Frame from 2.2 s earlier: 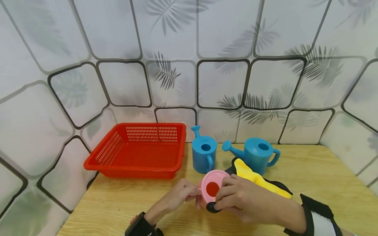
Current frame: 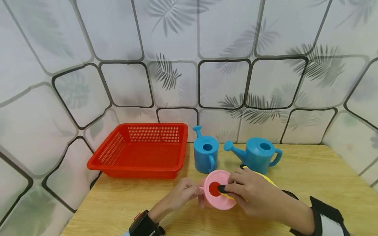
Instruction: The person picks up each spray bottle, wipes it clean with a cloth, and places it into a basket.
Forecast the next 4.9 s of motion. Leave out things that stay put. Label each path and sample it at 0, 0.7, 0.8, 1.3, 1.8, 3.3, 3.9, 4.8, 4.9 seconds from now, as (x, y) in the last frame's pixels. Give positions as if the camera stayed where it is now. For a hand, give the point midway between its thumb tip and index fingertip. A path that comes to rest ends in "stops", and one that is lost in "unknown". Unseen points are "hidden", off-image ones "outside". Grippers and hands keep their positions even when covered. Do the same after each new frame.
yellow and black cloth: (265, 178) (260, 185) (260, 184) (260, 186) (283, 192) (270, 192) (270, 193) (278, 172) (284, 167)
left hand: (201, 195) (205, 198) (207, 198) (203, 197) (200, 200) (198, 197) (197, 199) (205, 213) (205, 213)
right hand: (225, 196) (226, 212) (226, 212) (225, 213) (225, 195) (224, 212) (225, 214) (266, 134) (267, 125)

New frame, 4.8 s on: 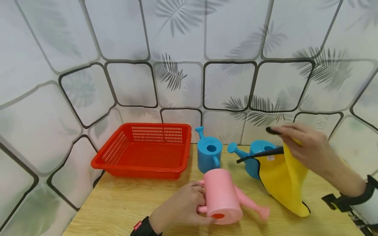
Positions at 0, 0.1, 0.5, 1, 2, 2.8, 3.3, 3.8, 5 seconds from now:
pink watering can: (222, 195) (222, 196) (228, 203) (228, 204) (221, 196) (220, 194) (223, 206) (227, 208) (223, 204)
yellow and black cloth: (285, 176) (291, 171) (279, 216) (271, 214) (260, 187) (260, 189) (279, 195) (272, 219) (282, 196)
left hand: (209, 215) (209, 216) (213, 217) (214, 219) (210, 218) (211, 217) (212, 218) (215, 222) (210, 218)
right hand: (273, 137) (274, 128) (223, 175) (221, 181) (219, 211) (219, 223) (223, 202) (224, 188) (221, 199)

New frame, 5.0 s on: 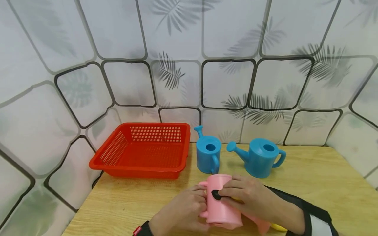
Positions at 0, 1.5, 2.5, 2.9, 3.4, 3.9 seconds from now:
pink watering can: (223, 204) (221, 198) (225, 205) (223, 201) (217, 190) (217, 189)
yellow and black cloth: (281, 196) (277, 195) (273, 218) (275, 218) (278, 194) (276, 194)
right hand: (220, 199) (221, 207) (226, 184) (228, 187) (227, 212) (227, 220)

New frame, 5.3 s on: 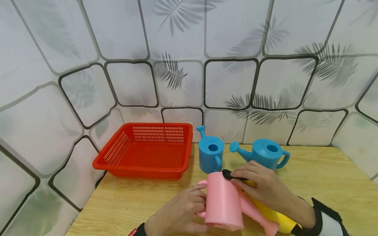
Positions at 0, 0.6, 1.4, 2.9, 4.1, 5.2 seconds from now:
pink watering can: (223, 201) (219, 188) (222, 181) (227, 201) (221, 194) (225, 199)
yellow and black cloth: (276, 217) (281, 225) (289, 206) (286, 218) (280, 229) (283, 218)
left hand: (212, 218) (207, 209) (210, 200) (213, 220) (212, 212) (211, 217)
right hand: (232, 182) (231, 203) (234, 208) (243, 181) (240, 212) (248, 181)

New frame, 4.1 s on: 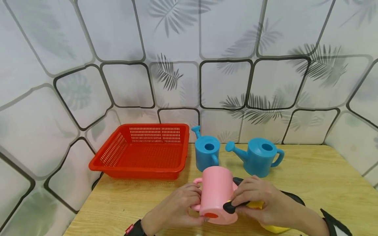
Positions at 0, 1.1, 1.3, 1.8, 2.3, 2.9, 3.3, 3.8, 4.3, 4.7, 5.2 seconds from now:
pink watering can: (217, 193) (221, 198) (220, 198) (217, 195) (216, 195) (215, 191) (211, 189) (212, 192) (217, 198) (221, 202) (218, 190)
yellow and black cloth: (273, 226) (277, 215) (276, 215) (276, 221) (274, 225) (273, 217) (270, 216) (268, 217) (266, 217) (265, 216) (273, 210)
left hand: (208, 210) (208, 215) (207, 215) (206, 213) (205, 212) (202, 208) (199, 207) (197, 209) (202, 214) (206, 217) (204, 203)
right hand: (235, 210) (243, 179) (243, 182) (239, 194) (239, 205) (247, 195) (257, 203) (256, 207) (249, 206) (248, 200) (272, 179)

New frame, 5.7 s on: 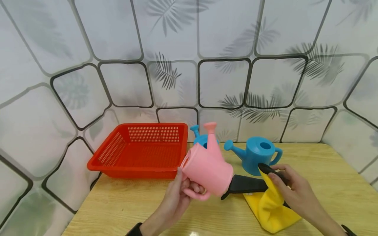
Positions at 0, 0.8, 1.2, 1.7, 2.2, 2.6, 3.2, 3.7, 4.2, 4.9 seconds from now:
pink watering can: (207, 170) (128, 138) (118, 142) (121, 150) stops
yellow and black cloth: (269, 203) (262, 206) (262, 207) (261, 207) (261, 207) (262, 207) (261, 206) (252, 212) (302, 166) (258, 190)
blue watering can: (200, 139) (200, 139) (200, 139) (200, 139) (200, 139) (200, 139) (200, 139) (200, 139) (200, 139) (200, 178)
left hand: (189, 175) (126, 147) (117, 149) (115, 156) (115, 158) (116, 160) (118, 157) (201, 164) (212, 169) (192, 180)
right hand: (270, 172) (259, 193) (258, 197) (258, 197) (258, 197) (258, 197) (256, 198) (255, 209) (328, 147) (255, 166)

